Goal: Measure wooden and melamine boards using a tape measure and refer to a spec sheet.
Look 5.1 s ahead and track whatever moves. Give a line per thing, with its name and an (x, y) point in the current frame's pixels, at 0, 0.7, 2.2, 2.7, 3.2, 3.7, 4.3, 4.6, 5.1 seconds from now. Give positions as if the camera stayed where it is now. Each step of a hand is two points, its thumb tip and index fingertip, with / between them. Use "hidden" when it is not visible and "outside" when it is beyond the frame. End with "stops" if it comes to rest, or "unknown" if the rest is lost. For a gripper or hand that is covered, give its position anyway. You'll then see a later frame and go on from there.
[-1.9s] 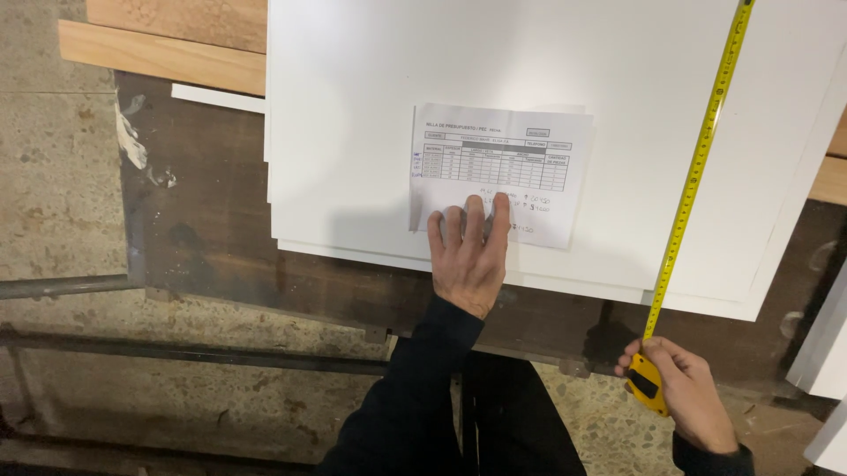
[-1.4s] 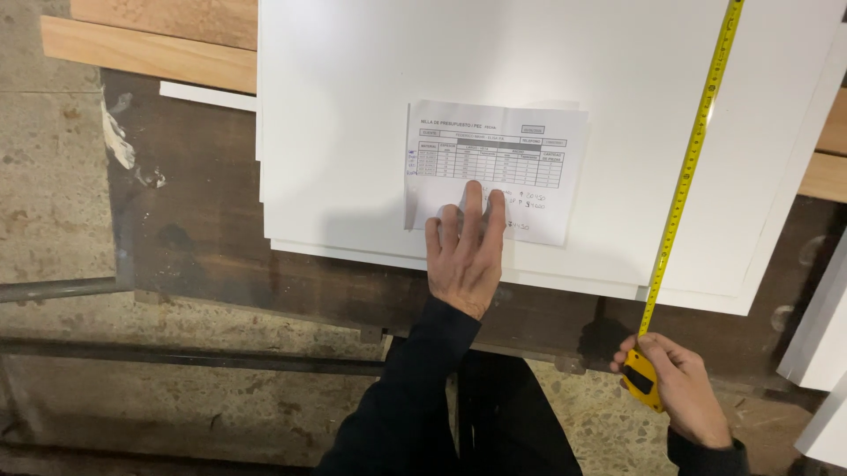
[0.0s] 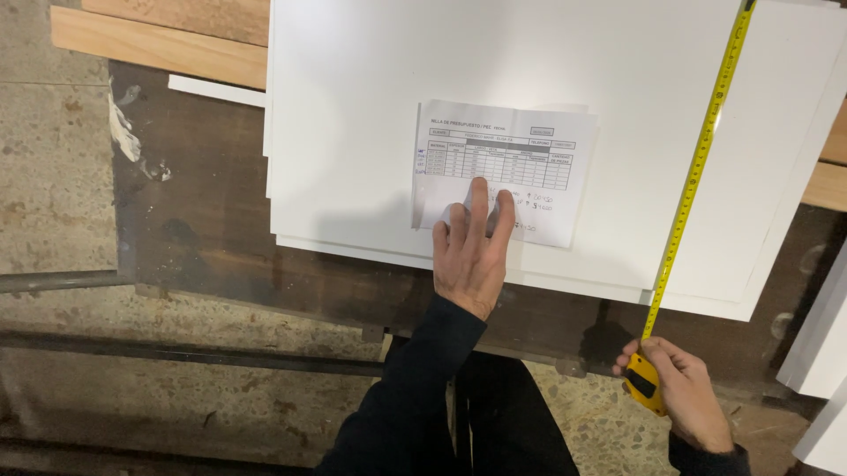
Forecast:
left hand: (477, 231)/(501, 197) (477, 230)/(500, 197) (479, 232)/(502, 198) (480, 230)/(502, 198) (498, 229)/(499, 198) (497, 229)/(501, 198) (495, 232)/(499, 199) (486, 231)/(498, 201) (473, 244)/(500, 204)

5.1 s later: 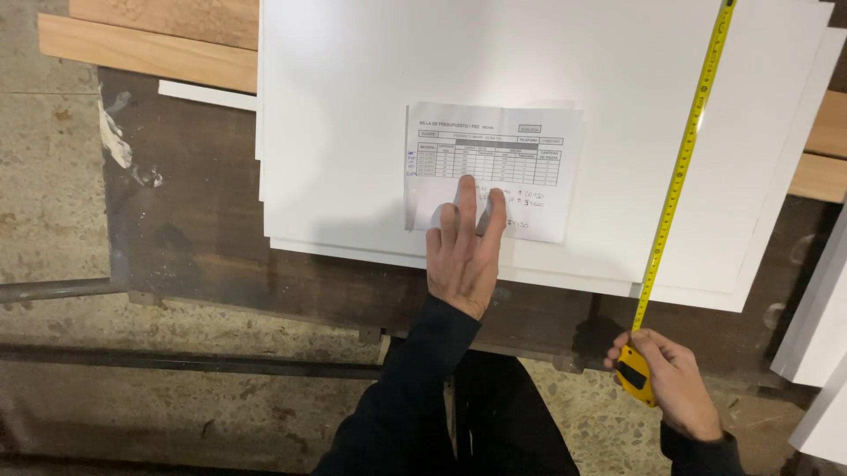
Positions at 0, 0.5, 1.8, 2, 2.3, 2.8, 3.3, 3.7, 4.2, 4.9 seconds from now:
yellow tape measure: (634, 374) (633, 367) (641, 370) (644, 370) (643, 371) (636, 374) (638, 377) (672, 398) (591, 352) (534, 314)
stack of white melamine boards: (529, 132) (529, 132) (529, 132) (529, 132) (529, 132) (529, 132) (529, 132) (529, 132) (529, 132) (474, 141)
left hand: (467, 236)/(493, 196) (484, 227)/(494, 196) (479, 231)/(496, 195) (482, 230)/(495, 195) (479, 228)/(498, 194) (470, 233)/(493, 196) (470, 234)/(497, 197) (451, 262)/(438, 233) (238, 224)/(242, 208) (314, 198)/(287, 204)
right hand: (639, 335)/(617, 347) (637, 329)/(616, 342) (642, 329)/(621, 345) (646, 331)/(624, 344) (644, 332)/(623, 344) (642, 333)/(620, 346) (645, 338)/(623, 351) (707, 349)/(664, 341) (603, 319)/(597, 307) (630, 288)/(641, 289)

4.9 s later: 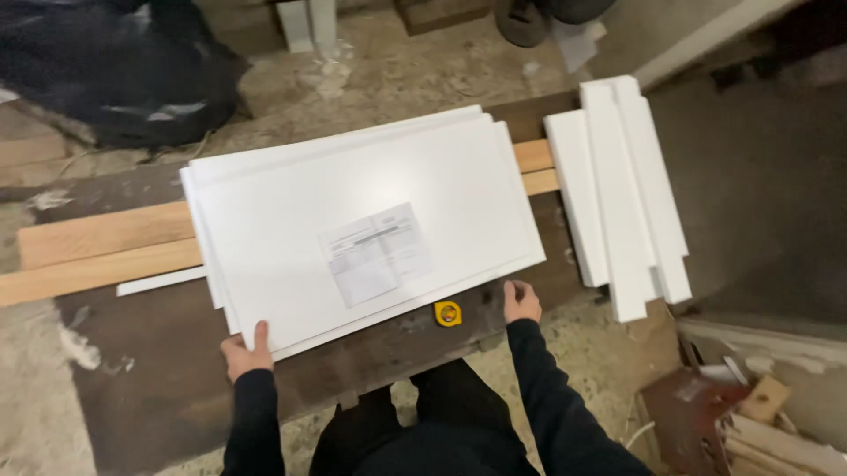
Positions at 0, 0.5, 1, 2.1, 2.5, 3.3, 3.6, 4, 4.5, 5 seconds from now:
yellow tape measure: (447, 313) (447, 313) (447, 313) (447, 313) (447, 313) (447, 313) (435, 329) (465, 324) (478, 361) (554, 406)
stack of white melamine boards: (368, 235) (366, 257) (399, 293) (630, 240) (623, 235) (603, 235) (626, 238) stops
printed spec sheet: (376, 254) (381, 279) (388, 313) (613, 263) (605, 259) (597, 260) (621, 257) stops
left hand: (265, 324)/(241, 341) (220, 342)/(246, 357) (223, 358)/(234, 386) (518, 284)/(504, 305) (517, 281)/(499, 299) (498, 288)/(485, 302) (433, 325)/(398, 318) (463, 323)/(442, 306) (456, 344)/(451, 335) (321, 266)/(336, 278)
right hand: (508, 284)/(516, 282) (506, 236)/(534, 231) (537, 276)/(543, 281) (714, 245)/(714, 253) (709, 237)/(704, 248) (712, 218)/(735, 216) (719, 221)/(742, 214) (530, 337)/(536, 296) (466, 358)/(463, 330) (524, 370)/(525, 384)

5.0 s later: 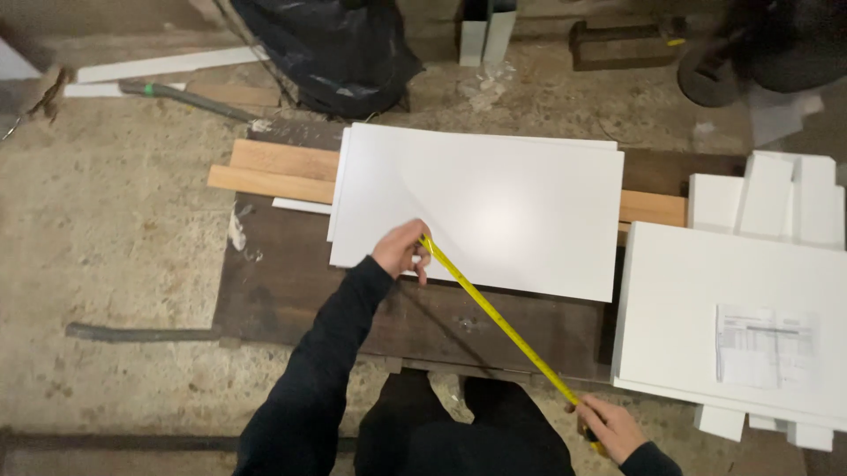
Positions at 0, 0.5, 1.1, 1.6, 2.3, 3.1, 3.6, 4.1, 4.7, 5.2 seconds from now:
yellow tape measure: (594, 434) (529, 366) (541, 331) (544, 330) (536, 326) (543, 331) (548, 361) (571, 370) stops
left hand: (425, 225)/(433, 241) (505, 195)/(508, 172) (541, 149)/(543, 138) (537, 141)/(538, 126) (535, 141)/(536, 124) (536, 143)/(537, 126) (511, 152)/(514, 142) (526, 157)/(531, 148) (537, 152)/(543, 143) (535, 151)/(539, 144)
right hand: (578, 402)/(576, 417) (533, 344)/(520, 355) (528, 325)/(517, 337) (528, 342)/(518, 350) (525, 345)/(518, 355) (526, 350)/(519, 362) (512, 361)/(506, 373) (511, 363)/(501, 378) stops

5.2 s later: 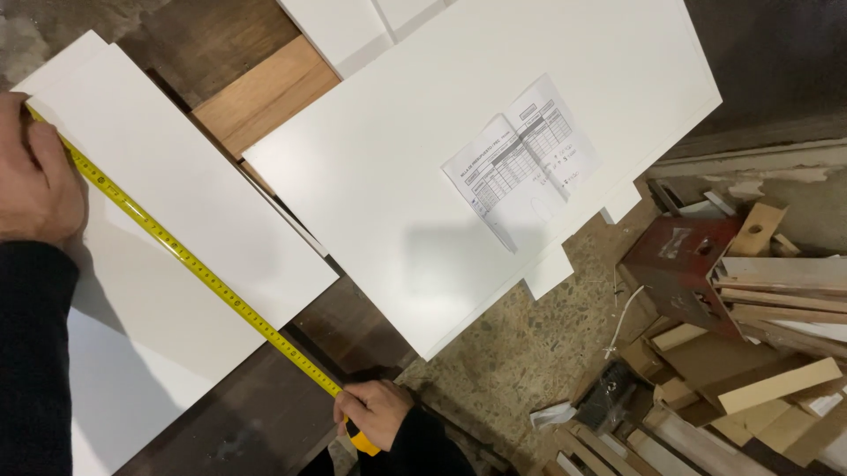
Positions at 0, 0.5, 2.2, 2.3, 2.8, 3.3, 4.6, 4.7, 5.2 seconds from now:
yellow tape measure: (363, 439) (358, 443) (142, 457) (86, 458) outside outside outside stops
left hand: (38, 126)/(36, 105) (33, 125)/(29, 101) (129, 429)/(140, 448) (89, 422)/(99, 445) outside outside outside stops
right hand: (340, 397)/(342, 422) (337, 402)/(339, 430) (363, 458)/(358, 443) (386, 442)/(378, 429) (419, 409)/(415, 391) (328, 450)/(333, 419) outside/(278, 462) stops

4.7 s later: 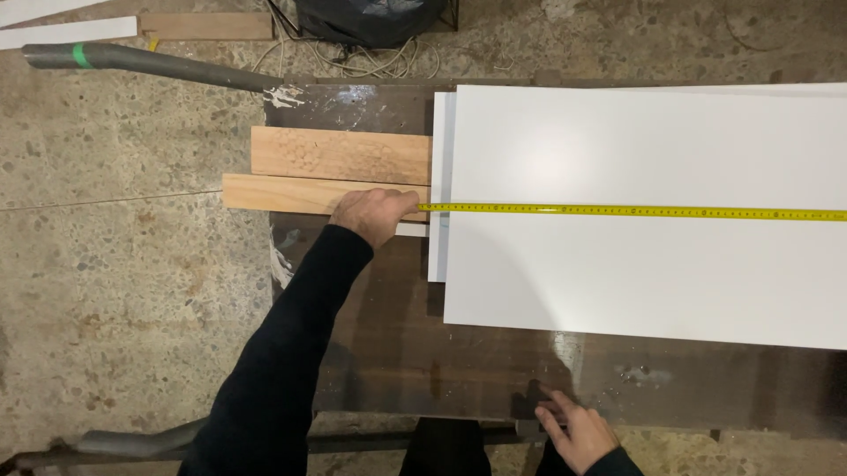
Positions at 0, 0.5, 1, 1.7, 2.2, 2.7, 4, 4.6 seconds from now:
yellow tape measure: (404, 209) (404, 207) (405, 207) (404, 206) (404, 206) (392, 264) (362, 326) (362, 326)
white melamine board: (655, 214) (655, 214) (655, 214) (655, 214) (655, 214) (655, 214) (642, 211) (615, 257)
left hand: (406, 204)/(405, 209) (405, 204)/(405, 208) (409, 205)/(403, 209) (408, 205)/(403, 205) (410, 205)/(403, 206) (405, 276)/(430, 239) (439, 219)/(430, 196) (630, 188)/(595, 158)
right hand: (544, 410)/(548, 389) (547, 410)/(555, 394) (549, 413)/(555, 394) (547, 410)/(555, 392) (548, 410)/(553, 388) (548, 406)/(555, 386) (632, 282)/(612, 278) (620, 337)/(588, 335)

